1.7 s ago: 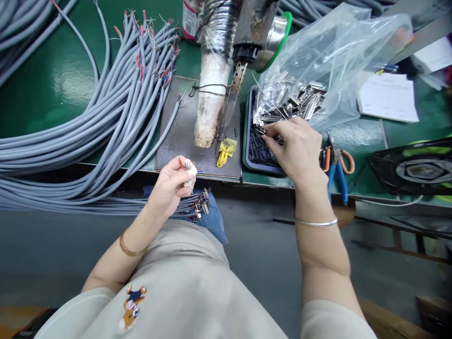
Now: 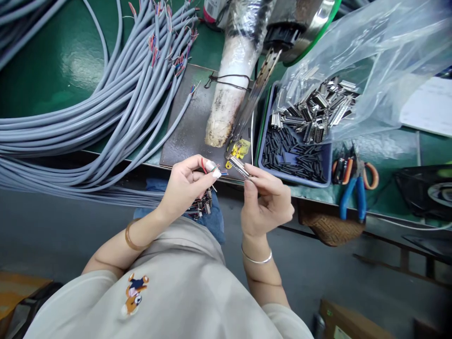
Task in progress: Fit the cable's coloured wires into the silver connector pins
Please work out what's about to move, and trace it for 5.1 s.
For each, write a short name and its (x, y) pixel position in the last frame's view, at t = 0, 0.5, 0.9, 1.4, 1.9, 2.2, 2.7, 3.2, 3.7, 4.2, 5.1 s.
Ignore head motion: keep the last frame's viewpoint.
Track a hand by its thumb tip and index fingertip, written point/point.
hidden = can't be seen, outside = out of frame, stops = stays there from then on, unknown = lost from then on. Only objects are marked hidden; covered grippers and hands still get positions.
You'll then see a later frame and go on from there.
silver multi-pin connector: (239, 169) (231, 163) stops
grey cable with coloured wires: (211, 169) (213, 162) (214, 161) (215, 161) (216, 161) (214, 161) (215, 160) (215, 161) (213, 160) stops
left hand: (226, 173)/(211, 175) (227, 161)/(212, 168) (225, 162)/(212, 169) (224, 161)/(215, 169) (226, 159)/(215, 168) (227, 159)/(214, 169) (221, 162)/(218, 167) (221, 163)/(218, 168) (219, 162)/(215, 167) stops
right hand: (243, 181)/(249, 179) (233, 177)/(238, 182) (232, 174)/(237, 181) (232, 173)/(236, 180) (232, 171)/(234, 176) (231, 172)/(234, 180) (232, 170)/(236, 176) (230, 169)/(234, 176) (229, 169)/(233, 178) (229, 168)/(232, 175) (228, 166)/(232, 172)

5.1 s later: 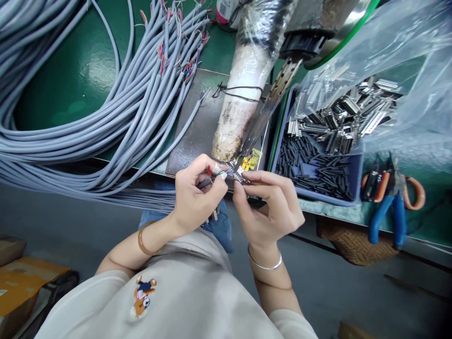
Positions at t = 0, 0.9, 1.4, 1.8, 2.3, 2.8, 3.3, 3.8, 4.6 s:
silver multi-pin connector: (237, 174) (230, 191) (232, 190) (227, 193) (228, 192) (226, 188) (231, 185) (232, 186) (230, 174)
grey cable with coloured wires: (218, 172) (213, 187) (219, 195) (223, 197) (222, 194) (221, 193) (221, 188) (223, 188) (219, 179)
thin solder wire: hidden hidden hidden hidden hidden hidden (244, 186) (277, 170) hidden
left hand: (227, 175)/(218, 182) (231, 199)/(212, 188) (237, 207)/(219, 201) (241, 211)/(223, 203) (239, 207)/(218, 199) (240, 206)/(221, 197) (237, 200)/(220, 193) (242, 203)/(223, 195) (234, 184)/(217, 185)
right hand: (235, 180)/(239, 188) (233, 202)/(236, 211) (245, 196)/(249, 200) (244, 198)/(249, 207) (243, 200)/(245, 206) (249, 200)/(256, 207) (242, 195)/(245, 200) (279, 192)/(286, 198) (234, 191)/(236, 196)

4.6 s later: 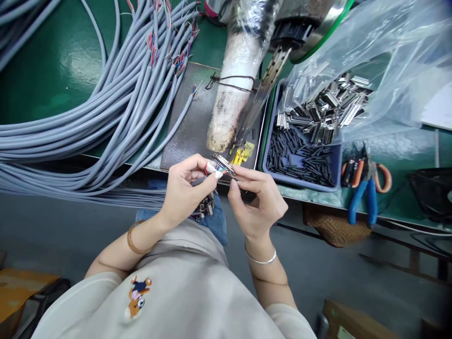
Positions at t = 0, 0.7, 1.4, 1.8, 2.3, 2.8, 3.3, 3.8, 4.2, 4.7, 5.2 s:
right hand: (229, 182)/(232, 186) (230, 175)/(233, 182) (228, 174)/(230, 184) (267, 189)/(276, 180) (233, 179)/(237, 181) (234, 175)/(237, 178) (232, 172)/(234, 174) unknown

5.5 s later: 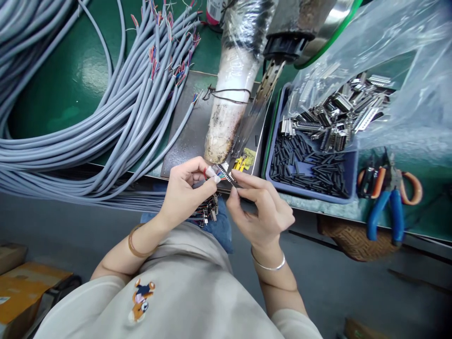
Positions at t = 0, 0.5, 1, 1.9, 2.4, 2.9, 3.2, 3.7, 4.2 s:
silver multi-pin connector: (227, 174) (229, 173) (227, 174) (235, 197) (223, 188) (224, 178) (226, 173) (229, 167) (228, 170)
grey cable with coloured wires: (215, 175) (217, 176) (216, 178) (210, 200) (211, 194) (213, 183) (216, 177) stops
left hand: (224, 180)/(213, 183) (229, 182)/(215, 183) (226, 184)/(214, 184) (219, 205)/(207, 201) (223, 203)/(213, 200) (221, 187)/(214, 189) (221, 181)/(217, 185) stops
right hand: (231, 187)/(233, 198) (231, 183)/(232, 190) (232, 187)/(233, 193) (237, 199)/(244, 203) (289, 204)/(294, 194) (230, 196)/(231, 201) (231, 190)/(233, 199) (230, 185)/(232, 192) (230, 185)/(233, 192)

